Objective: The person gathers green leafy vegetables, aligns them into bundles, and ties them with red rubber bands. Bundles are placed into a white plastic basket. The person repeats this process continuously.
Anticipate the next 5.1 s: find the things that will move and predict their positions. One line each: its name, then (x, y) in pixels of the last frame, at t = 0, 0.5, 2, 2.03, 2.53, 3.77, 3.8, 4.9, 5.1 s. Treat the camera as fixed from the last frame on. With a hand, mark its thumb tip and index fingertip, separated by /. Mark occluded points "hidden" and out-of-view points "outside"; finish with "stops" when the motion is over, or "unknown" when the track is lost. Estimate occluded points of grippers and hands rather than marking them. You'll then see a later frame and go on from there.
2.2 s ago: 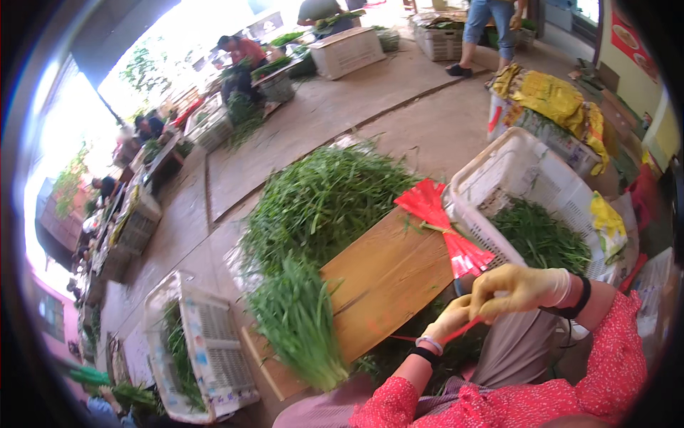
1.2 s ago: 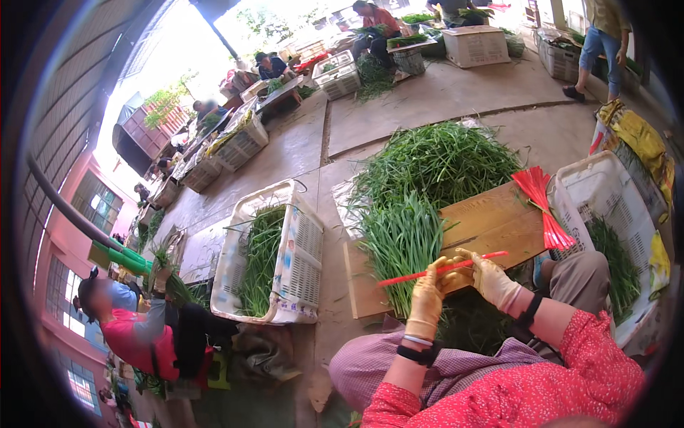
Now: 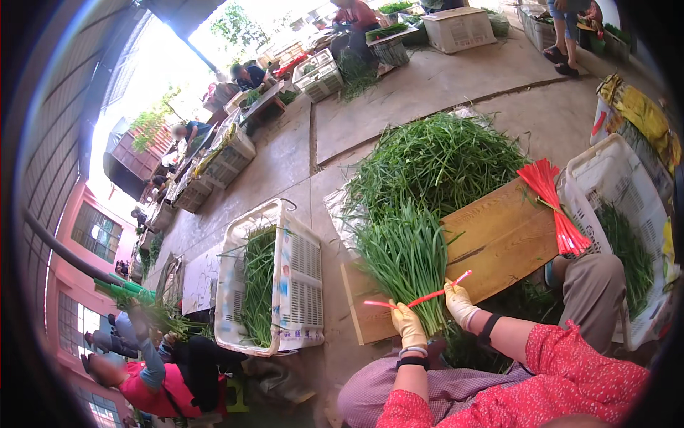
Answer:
red tie strip: (424, 299) (467, 310) (473, 314) (473, 314) (484, 306) (427, 276) (428, 276) (426, 280) (433, 277)
large bundle of green chives: (409, 264) (444, 277) (454, 277) (453, 279) (493, 247) (469, 248) (471, 246) (470, 246) (480, 241)
left hand: (399, 302)/(390, 300) (445, 311)/(451, 309) (453, 313)/(490, 310) (455, 312)/(488, 310) (504, 302)/(490, 292) (456, 288)/(434, 276) (457, 291)/(436, 277) (441, 295)/(426, 276) (448, 292)/(435, 275)
right hand: (445, 282)/(444, 279) (477, 299)/(471, 306) (483, 317)/(477, 319) (483, 317)/(477, 321) (501, 300)/(495, 287) (473, 301)/(468, 289) (475, 301)/(469, 287) (463, 312)/(461, 310) (459, 297)/(453, 293)

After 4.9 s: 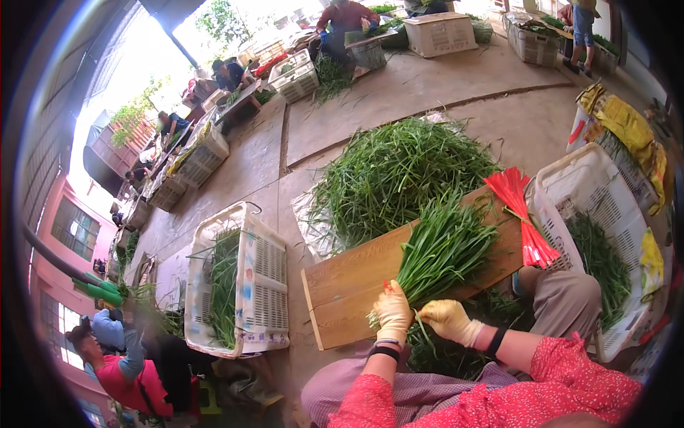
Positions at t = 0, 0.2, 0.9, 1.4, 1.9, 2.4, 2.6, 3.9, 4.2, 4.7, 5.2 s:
red tie strip: (388, 287) (396, 284) (403, 282) (398, 282) (397, 280) (411, 281) (417, 284) (424, 309) (421, 311) (430, 309) (428, 300)
large bundle of green chives: (436, 254) (444, 250) (437, 258) (436, 256) (439, 250) (445, 248) (444, 250) (446, 263) (443, 259) (445, 256) (447, 254)
left hand: (405, 302)/(390, 282) (412, 299)/(399, 282) (415, 299)/(402, 281) (412, 295)/(399, 279) (424, 296)/(406, 284) (429, 298)/(410, 284) (427, 300)/(402, 286) (415, 301)/(409, 295) (419, 301)/(410, 294) (420, 298)/(414, 294) (420, 296)/(416, 294)
right hand: (424, 321)/(422, 319) (419, 306)/(413, 302) (446, 245)/(444, 241) (420, 319)/(423, 315) (395, 284)/(398, 272) (401, 274)/(401, 276) (406, 270)/(404, 275) (418, 324)/(421, 336) (409, 303)/(409, 297) (431, 307)/(433, 304) (426, 308)/(431, 312)

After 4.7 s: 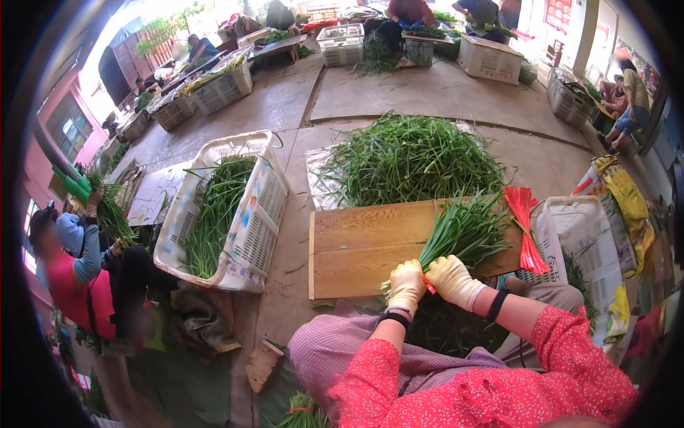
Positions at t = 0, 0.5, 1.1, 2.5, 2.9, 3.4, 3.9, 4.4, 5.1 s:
red tie strip: (429, 285) (427, 277) hidden (426, 283) (416, 273) (414, 273) (421, 284) hidden hidden
large bundle of green chives: (456, 238) (457, 238) (456, 239) (459, 237) (453, 241) (452, 243) (452, 242) (494, 209) (462, 219)
left hand: (418, 273)/(414, 269) (419, 272)/(416, 268) (432, 277)/(418, 268) (423, 278)/(412, 270) (423, 287)/(410, 257) (423, 272)/(410, 260) (424, 262)/(411, 266) (478, 267)/(463, 235) (444, 268)/(446, 255)
right hand: (435, 280)/(436, 278) (424, 283)/(427, 289) (437, 283)/(433, 278) (431, 282)/(433, 280) (421, 278)/(419, 287) (418, 273)/(413, 301) (441, 267)/(430, 282) (473, 270)/(471, 255) (455, 272)/(447, 258)

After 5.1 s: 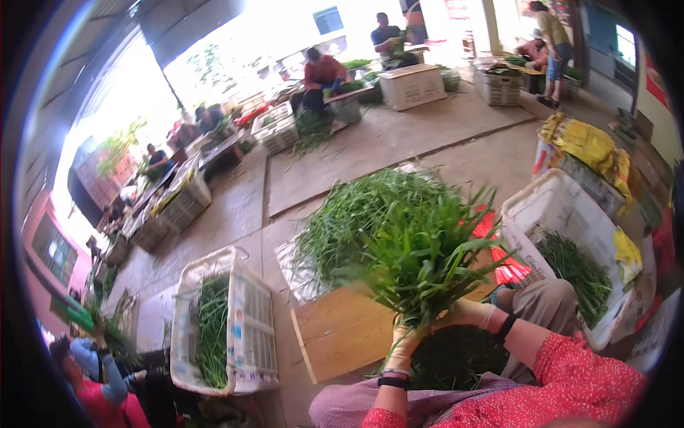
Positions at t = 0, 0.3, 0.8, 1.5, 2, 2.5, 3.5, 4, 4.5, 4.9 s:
red tie strip: hidden hidden (454, 341) (459, 345) (466, 343) (464, 347) (432, 324) (464, 336) (575, 241) (634, 346)
large bundle of green chives: (424, 267) (468, 268) (429, 279) (432, 286) (444, 291) (446, 291) (369, 311) (465, 262) (670, 217) hidden
left hand: (426, 317)/(423, 304) (455, 308)/(449, 292) (435, 319)/(426, 306) (435, 334)/(443, 318) (438, 340)/(446, 324) (438, 340)/(447, 325) (404, 324)/(401, 317) (466, 309)/(458, 295) (525, 325)/(524, 309) (525, 351)/(525, 339)
right hand: (434, 319)/(422, 309) (478, 294)/(458, 279) (449, 308)/(443, 286) (460, 304)/(461, 290) (466, 285)/(460, 260) (461, 284)/(459, 274) (452, 382)/(453, 393) (440, 319)/(431, 304) (632, 218)/(634, 192) unknown

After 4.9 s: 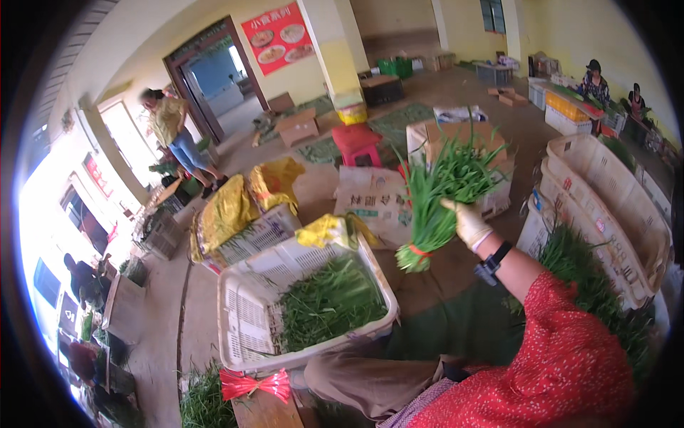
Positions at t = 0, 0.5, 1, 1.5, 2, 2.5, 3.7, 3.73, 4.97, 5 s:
red tie strip: (418, 251) (500, 279) (517, 285) (508, 280) (518, 280) hidden hidden hidden hidden hidden
large bundle of green chives: (444, 198) (540, 251) (555, 261) (545, 252) (540, 249) stops
handful of loose green chives: hidden hidden hidden hidden hidden (347, 291) (341, 301) (342, 301) (332, 302) (333, 302)
left hand: (362, 397)/(352, 391) (363, 412)/(354, 407) (360, 415)/(349, 411) (353, 417)/(342, 412) outside outside (370, 421)/(361, 418) (370, 420)/(362, 417) (328, 405)/(319, 398) (319, 400)/(310, 393)
right hand: (443, 200)/(445, 185) (537, 251)/(541, 253) (549, 257)/(558, 265) (519, 276)/(525, 271) (530, 290)/(529, 280) (407, 265)/(400, 255) (360, 306)/(364, 288) (362, 306)/(366, 287) (350, 315)/(360, 301) (350, 316)/(363, 302)

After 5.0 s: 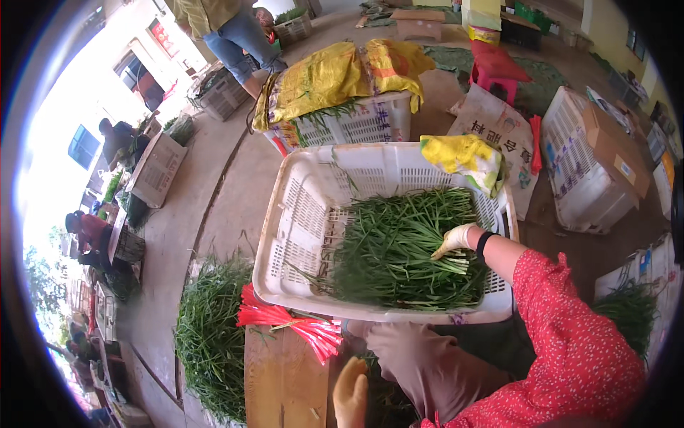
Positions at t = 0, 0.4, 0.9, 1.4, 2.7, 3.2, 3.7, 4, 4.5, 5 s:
handful of loose green chives: (422, 242) (420, 237) (423, 232) (398, 284) (285, 296) (262, 395) (277, 422) (284, 418) (295, 404) (283, 401)
left hand: (367, 377)/(356, 360) (352, 358)/(348, 338) (422, 283)/(425, 273) (423, 282)/(434, 278) (311, 372)/(331, 356) outside/(314, 412) outside/(318, 414) outside/(324, 413) (315, 418)/(314, 411) (310, 417)/(304, 415)
right hand: (438, 270)/(453, 255) (436, 258)/(443, 246) (442, 257)/(445, 245) (460, 321)/(448, 284) (441, 266)/(443, 260) (269, 401)/(235, 351) outside (294, 426)/(287, 424) (371, 418)/(355, 423) (309, 426)/(288, 421)

